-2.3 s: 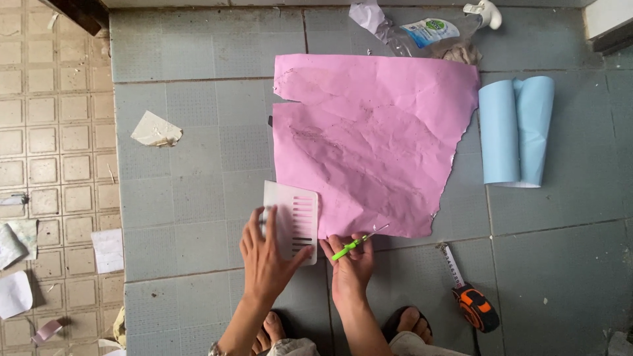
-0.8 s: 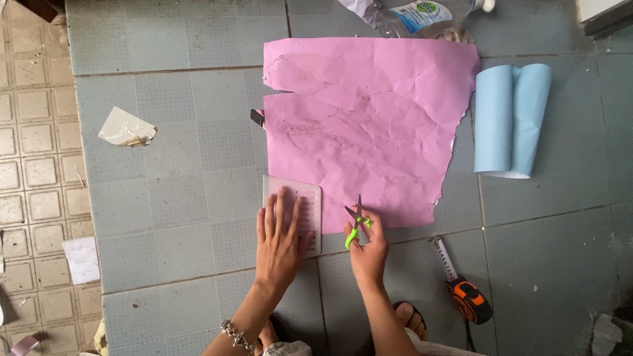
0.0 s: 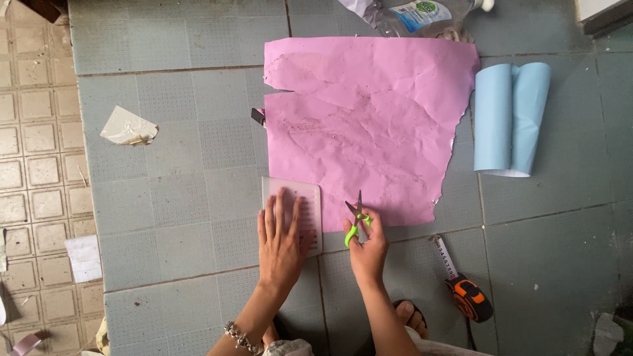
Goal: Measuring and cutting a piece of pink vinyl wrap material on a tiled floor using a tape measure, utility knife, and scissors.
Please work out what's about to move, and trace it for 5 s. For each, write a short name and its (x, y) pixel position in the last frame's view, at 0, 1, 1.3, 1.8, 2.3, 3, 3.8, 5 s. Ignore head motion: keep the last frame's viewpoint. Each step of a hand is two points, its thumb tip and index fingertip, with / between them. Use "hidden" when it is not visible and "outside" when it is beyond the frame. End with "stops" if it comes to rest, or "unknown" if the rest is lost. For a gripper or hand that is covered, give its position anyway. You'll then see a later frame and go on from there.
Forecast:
green-handled scissors: (358, 217) (358, 213) (359, 213) (357, 214) (355, 219) (355, 220) (327, 186) (300, 172)
white slotted plastic scraper: (293, 218) (286, 250) (290, 258) stops
left hand: (313, 232)/(299, 198) (309, 260)/(286, 228) (297, 234)/(268, 208) (284, 202)/(271, 194) (277, 199)/(272, 187) (278, 194)/(272, 186) (277, 195)/(270, 184) (273, 196)/(269, 191)
right hand: (342, 222)/(360, 212) (344, 223)/(360, 210) (344, 221)/(362, 209) (340, 223)/(359, 211) (339, 226)/(356, 213) (340, 225)/(356, 214) (308, 189)/(320, 180) (283, 185)/(287, 175)

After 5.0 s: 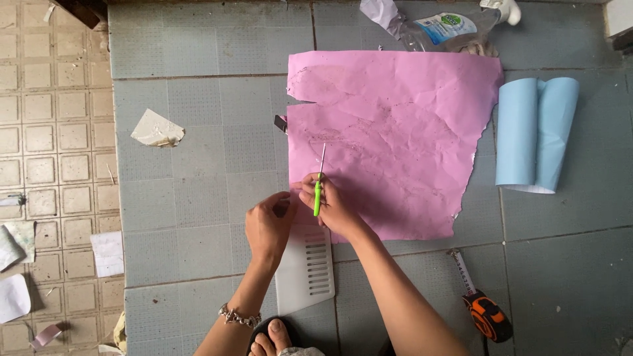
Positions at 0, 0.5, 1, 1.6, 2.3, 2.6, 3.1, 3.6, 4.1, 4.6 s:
pink vinyl sheet: (384, 143) (384, 143) (384, 143) (392, 147) (390, 182) (350, 38) (377, 149) (364, 139) (355, 137) (367, 137)
green-handled scissors: (319, 182) (318, 184) (353, 212) (366, 220) outside outside (511, 225) (416, 233) (380, 244) (382, 245)
left hand: (293, 204)/(288, 199) (292, 208)/(289, 201) (289, 243)/(287, 223) (304, 210)/(298, 208) (395, 228)/(408, 209) (466, 286)/(487, 292) (380, 304)/(377, 307) (275, 236)/(311, 245) (318, 248)/(320, 250) (322, 251)/(324, 252)
right hand: (302, 194)/(306, 185) (301, 196)/(303, 184) (330, 218)/(335, 203) (340, 225)/(345, 211) outside/(588, 192) outside (471, 214)/(459, 198) (379, 225)/(381, 217) (343, 247)/(342, 245) (341, 253)/(351, 221)

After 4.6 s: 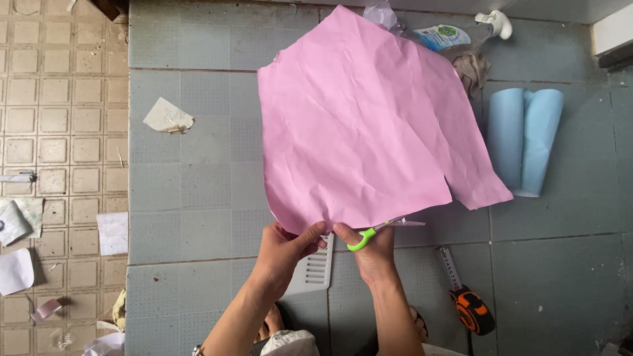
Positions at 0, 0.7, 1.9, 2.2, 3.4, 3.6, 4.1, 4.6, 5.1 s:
pink vinyl sheet: (368, 127) (366, 125) (362, 124) (360, 122) (334, 132) (344, 132) (339, 136) stops
green-handled scissors: (378, 228) (378, 223) (374, 221) (374, 221) (353, 262) (335, 271) (329, 249) (327, 246) (328, 244)
left hand: (321, 229)/(323, 231) (319, 224)/(257, 193) (322, 220)/(320, 227) (323, 221)/(319, 227) (304, 206)/(302, 215) (314, 201)/(317, 200) (309, 217)/(306, 210) (311, 217)/(310, 222) (306, 217)/(309, 222)
right hand: (339, 233)/(350, 206) (338, 227)/(348, 206) (328, 230)/(350, 204) (327, 230)/(346, 204) (355, 268)/(334, 281) (343, 288)/(317, 299) (316, 263)/(305, 265) (314, 259)/(305, 266) (324, 253)/(309, 266)

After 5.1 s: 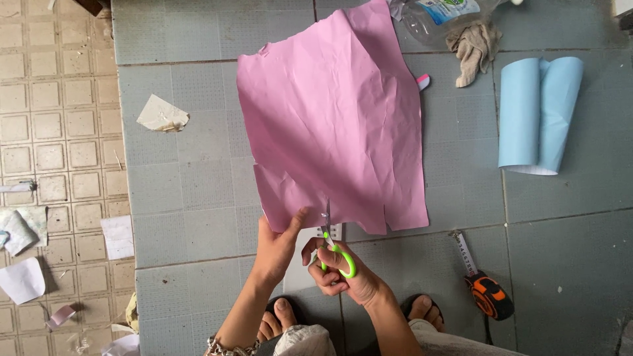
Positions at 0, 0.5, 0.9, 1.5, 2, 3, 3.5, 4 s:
pink vinyl sheet: (335, 124) (334, 124) (336, 125) (335, 125) (330, 121) (367, 139) (369, 144) (422, 133)
green-handled scissors: (327, 238) (328, 238) (327, 238) (327, 238) (376, 252) (439, 222) (444, 232) (589, 178)
left hand: (303, 211)/(307, 216) (306, 214)/(310, 214) (306, 216)/(311, 212) (306, 215)/(309, 213) (292, 205)/(293, 194) (279, 213)/(276, 197) (331, 198)/(328, 189) (338, 240)/(305, 186)
right hand: (323, 249)/(309, 262) (323, 249)/(311, 264) (325, 250)/(311, 264) (329, 253)/(314, 266) (381, 279)/(347, 268) (404, 213)/(425, 222) (422, 221)/(417, 215) (514, 180)/(536, 143)

